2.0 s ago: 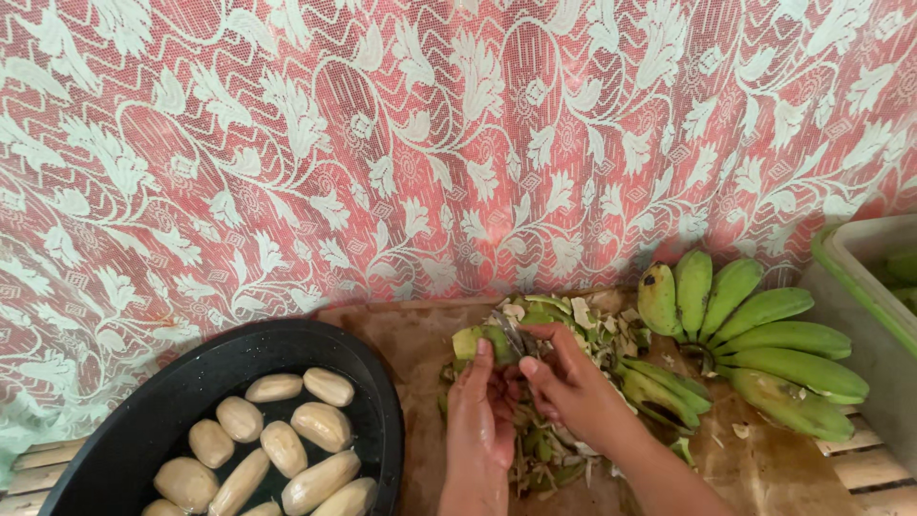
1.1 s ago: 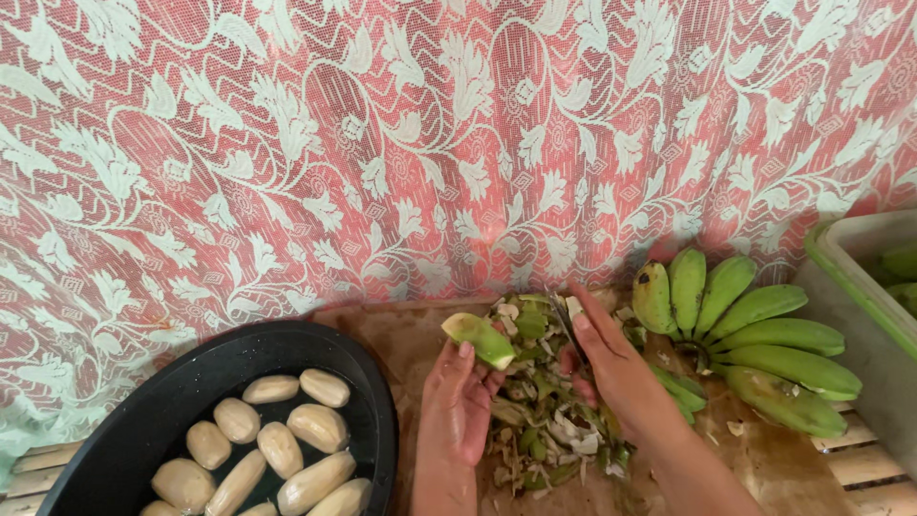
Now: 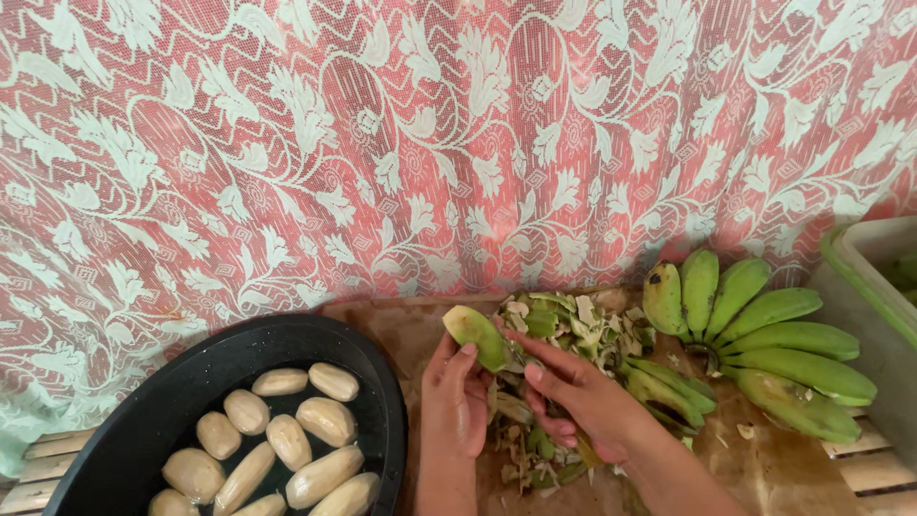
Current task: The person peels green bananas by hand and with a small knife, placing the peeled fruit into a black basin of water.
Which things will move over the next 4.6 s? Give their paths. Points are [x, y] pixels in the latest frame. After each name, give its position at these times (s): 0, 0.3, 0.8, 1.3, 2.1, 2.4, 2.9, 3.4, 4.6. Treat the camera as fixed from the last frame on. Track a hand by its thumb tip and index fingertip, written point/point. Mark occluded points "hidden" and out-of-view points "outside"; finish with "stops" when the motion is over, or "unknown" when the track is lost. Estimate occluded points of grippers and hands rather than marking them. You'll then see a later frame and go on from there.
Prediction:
small green banana: [476, 337] [479, 339] [479, 337] [483, 341] [495, 345] [500, 345] [499, 351] [517, 358] [486, 338]
small knife with yellow handle: [542, 394] [539, 398] [524, 371] [541, 395] [548, 391] [547, 381] [557, 385] [556, 378] [544, 384]
left hand: [469, 344]/[472, 315] [473, 346]/[477, 318] [482, 350]/[468, 321] [476, 349]/[476, 318] [489, 352]/[479, 315] [505, 356]/[486, 312] [489, 359]/[486, 312] [516, 367]/[503, 316] [481, 344]/[469, 318]
right hand: [528, 372]/[508, 334] [520, 384]/[503, 332] [517, 374]/[508, 335] [523, 384]/[507, 338] [533, 377]/[517, 335] [542, 367]/[526, 334] [550, 366]/[530, 337] [549, 363]/[545, 334] [536, 376]/[541, 347]

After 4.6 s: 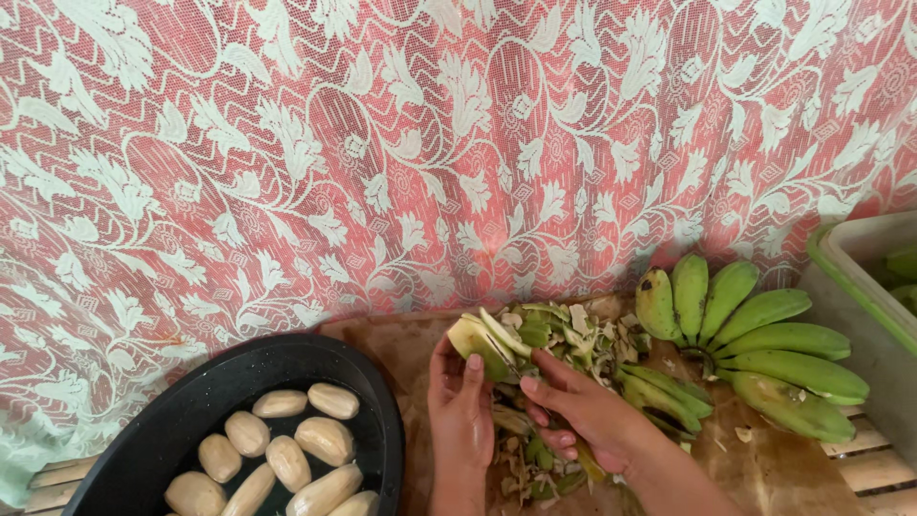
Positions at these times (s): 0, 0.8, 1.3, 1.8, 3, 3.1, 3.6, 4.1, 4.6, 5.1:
small green banana: [480, 348] [492, 351] [494, 356] [502, 362] [477, 346] [478, 345] [482, 345] [490, 349] [507, 351] [490, 345]
small knife with yellow handle: [539, 393] [546, 391] [550, 398] [578, 379] [518, 384] [520, 383] [535, 386] [551, 381] stops
left hand: [475, 355]/[462, 329] [478, 361]/[474, 331] [484, 366]/[481, 327] [494, 366]/[492, 339] [469, 355]/[461, 334] [471, 355]/[463, 333] [469, 355]/[466, 328] [480, 359]/[479, 328] [510, 365]/[495, 330] [478, 356]/[477, 322]
right hand: [530, 384]/[536, 355] [540, 370]/[533, 367] [541, 372]/[536, 375] [559, 357]/[552, 354] [516, 390]/[503, 343] [512, 386]/[499, 336] [521, 387]/[505, 343] [542, 368]/[520, 343] [545, 365]/[528, 338] [541, 373]/[524, 339]

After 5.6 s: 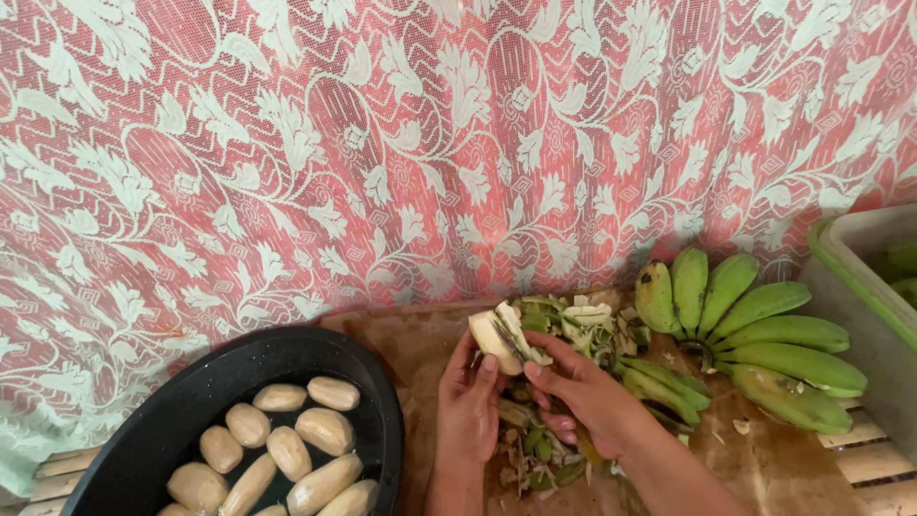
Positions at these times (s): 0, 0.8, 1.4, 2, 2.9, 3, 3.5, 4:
small green banana: [494, 341] [502, 346] [504, 351] [475, 341] [484, 345] [484, 344] [491, 343] [492, 349]
small knife with yellow handle: [536, 373] [543, 378] [557, 376] [519, 380] [537, 374] [541, 378] [543, 377] [571, 370]
left hand: [492, 355]/[483, 321] [519, 360]/[508, 322] [507, 357]/[505, 326] [469, 345]/[471, 328] [480, 347]/[478, 324] [480, 349]/[481, 325] [493, 352]/[479, 327] [478, 357]/[479, 323]
right hand: [531, 369]/[521, 339] [535, 366]/[522, 339] [551, 356]/[532, 350] [512, 397]/[516, 345] [530, 372]/[518, 352] [536, 371]/[515, 354] [537, 369]/[517, 353] [557, 349]/[551, 354]

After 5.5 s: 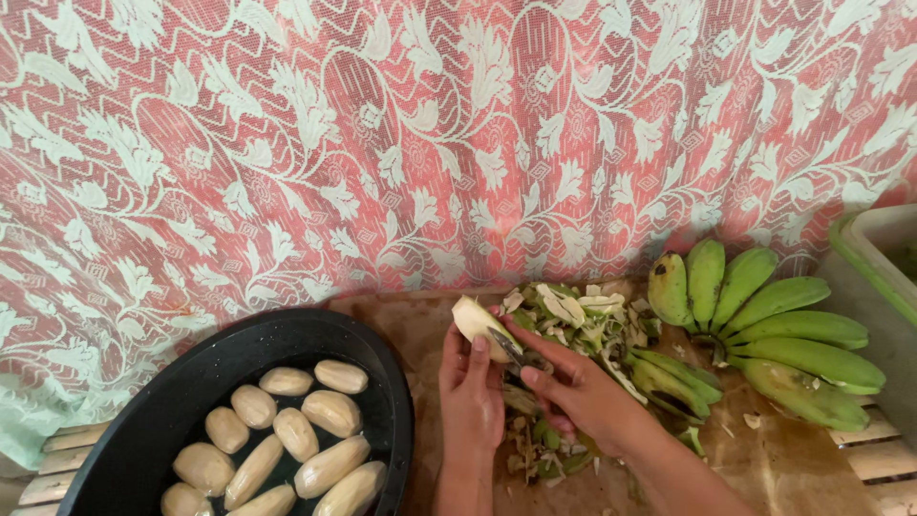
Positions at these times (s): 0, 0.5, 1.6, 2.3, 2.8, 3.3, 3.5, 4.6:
small green banana: [484, 328] [483, 329] [488, 326] [498, 330] [508, 341] [506, 340] [517, 338] [504, 333]
small knife with yellow handle: [530, 364] [541, 373] [544, 368] [558, 373] [578, 372] [575, 358] [553, 356] [559, 342]
left hand: [477, 336]/[475, 310] [478, 336]/[479, 307] [490, 338]/[487, 310] [503, 343]/[497, 309] [509, 351]/[502, 317] [510, 340]/[502, 317] [526, 345]/[509, 321] [497, 339]/[498, 315]
right hand: [525, 376]/[511, 324] [529, 376]/[513, 328] [533, 362]/[515, 327] [546, 358]/[522, 328] [567, 358]/[540, 333] [575, 361]/[568, 313] [549, 362]/[539, 319] [552, 351]/[550, 305]

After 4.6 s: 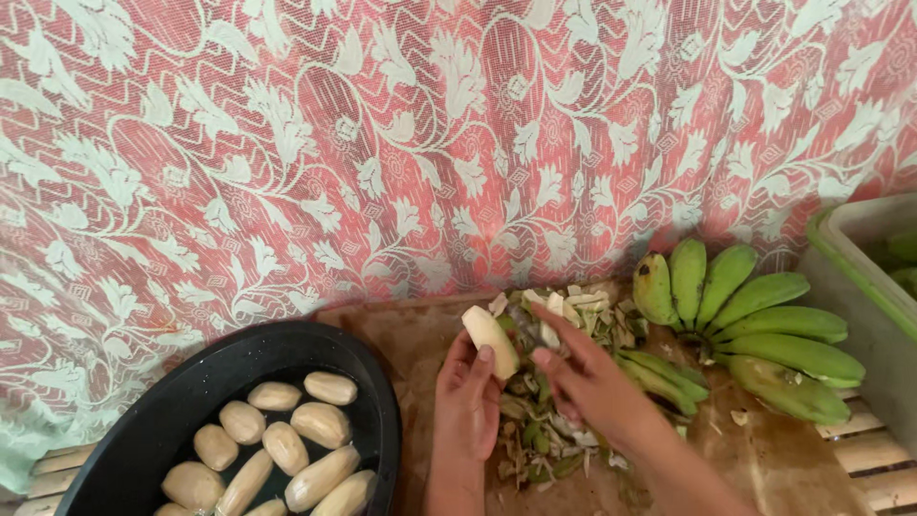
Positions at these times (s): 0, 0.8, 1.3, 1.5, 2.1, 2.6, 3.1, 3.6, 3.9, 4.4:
small green banana: [490, 341] [473, 335] [474, 337] [481, 340] [500, 352] [493, 357] [494, 343] [501, 350] [504, 354] [466, 337]
small knife with yellow handle: [543, 348] [513, 375] [523, 369] [526, 370] [539, 371] [587, 357] [519, 370] [533, 362] [559, 365] [508, 371]
left hand: [482, 348]/[483, 323] [472, 350]/[458, 329] [469, 348]/[465, 324] [479, 347]/[477, 324] [497, 354]/[495, 328] [493, 365]/[494, 331] [495, 357]/[483, 317] [501, 359]/[489, 321] [499, 367]/[489, 325] [465, 350]/[451, 318]
right hand: [536, 358]/[533, 312] [500, 389]/[508, 329] [519, 376]/[500, 334] [522, 377]/[505, 335] [529, 375]/[515, 331] [579, 323]/[561, 303] [510, 384]/[504, 328] [528, 363]/[511, 331] [555, 343]/[535, 327] [501, 389]/[503, 327]

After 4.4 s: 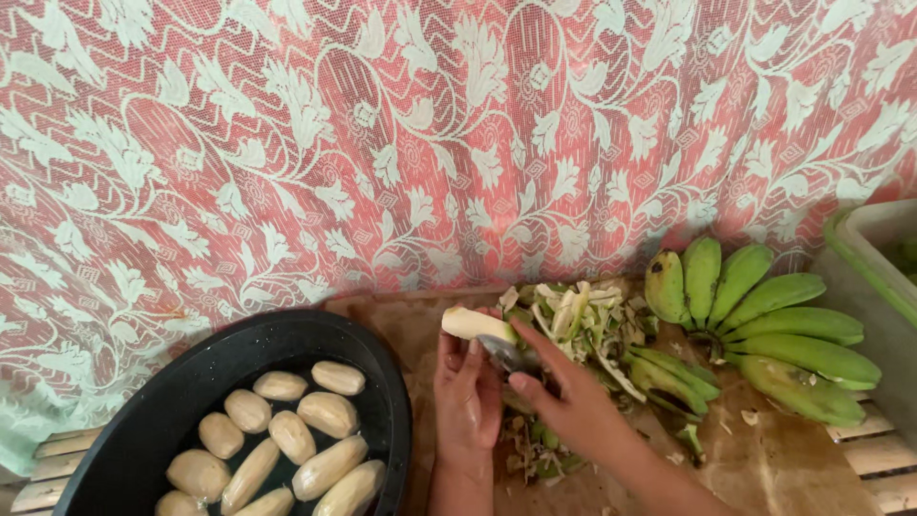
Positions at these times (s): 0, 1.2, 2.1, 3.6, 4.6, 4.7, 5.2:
small green banana: [479, 327] [509, 334] [511, 351] [489, 332] [489, 333] [488, 332] [500, 329]
small knife with yellow handle: [521, 363] [545, 344] [583, 333] [518, 377] [525, 371] stops
left hand: [478, 340]/[464, 308] [491, 342]/[494, 310] [489, 352]/[513, 324] [470, 338]/[479, 303] [476, 337]/[470, 303] [476, 339]/[471, 306] [482, 336]/[488, 308]
right hand: [515, 380]/[518, 318] [537, 365]/[529, 314] [571, 340]/[561, 294] [515, 405]/[503, 326] [528, 394]/[512, 334] [526, 393]/[507, 335] [523, 395]/[518, 314]

